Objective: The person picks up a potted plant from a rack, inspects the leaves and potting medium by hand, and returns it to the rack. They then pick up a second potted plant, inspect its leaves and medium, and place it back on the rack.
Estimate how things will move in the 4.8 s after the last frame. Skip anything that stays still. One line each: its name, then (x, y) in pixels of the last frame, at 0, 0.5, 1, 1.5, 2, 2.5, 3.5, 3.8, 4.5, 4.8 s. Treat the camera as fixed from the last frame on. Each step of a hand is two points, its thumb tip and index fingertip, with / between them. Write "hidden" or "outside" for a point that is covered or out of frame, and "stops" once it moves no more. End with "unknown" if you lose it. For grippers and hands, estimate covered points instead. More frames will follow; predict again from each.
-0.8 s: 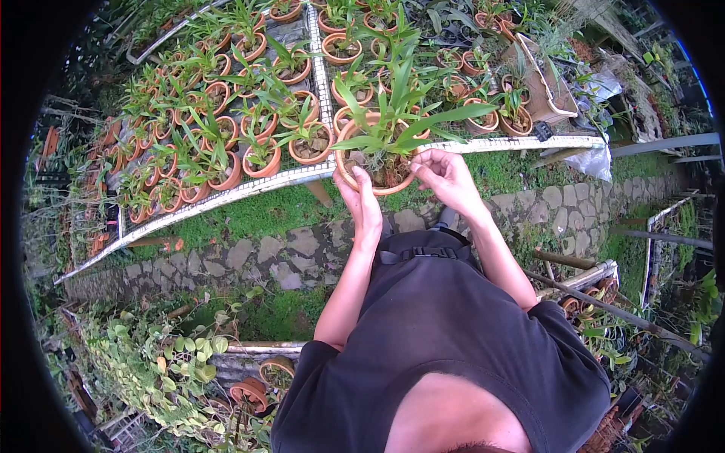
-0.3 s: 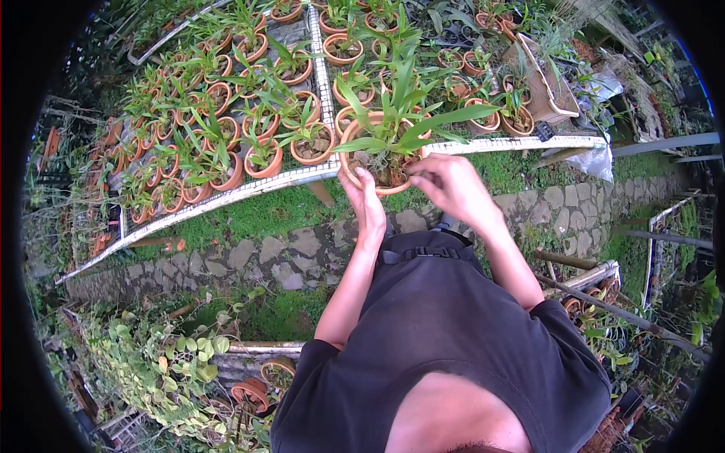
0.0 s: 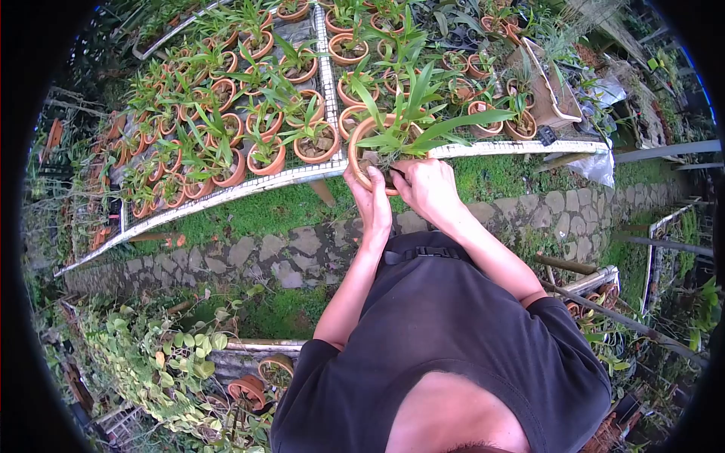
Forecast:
terracotta pot with long-leaved orchid: (389, 152) (390, 151) (375, 153) (389, 151) (412, 146) (427, 157) (427, 157) (431, 155) (413, 166) (400, 165)
left hand: (369, 167)/(353, 155) (373, 165)/(354, 154) (344, 173)/(338, 160) (372, 169)/(351, 156) (372, 172)/(370, 151) (394, 176)/(396, 165) (360, 152)/(359, 149) (321, 177)/(312, 180) (378, 159)/(387, 155) (369, 165)/(377, 159)
right hand: (400, 175)/(401, 173) (395, 170)/(399, 170) (440, 177)/(441, 175) (428, 161)/(439, 151) (453, 136)/(434, 126) (469, 141)/(450, 129) (467, 142)/(450, 135) (472, 140)/(452, 133) (451, 144)/(433, 141) (440, 152)/(433, 146)

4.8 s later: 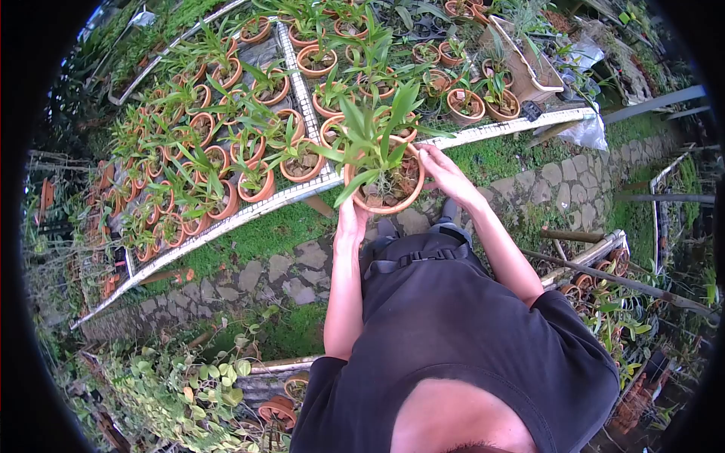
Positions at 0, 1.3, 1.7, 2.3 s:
terracotta pot with long-leaved orchid: (384, 173) (454, 114) (466, 56) (410, 16)
left hand: (353, 179)/(361, 170) (434, 114)/(427, 106) (422, 70)/(423, 71) (363, 131)/(369, 143)
right hand: (422, 153)/(415, 147) (479, 104)/(470, 104) (497, 53)/(485, 53) (441, 7)/(428, 14)

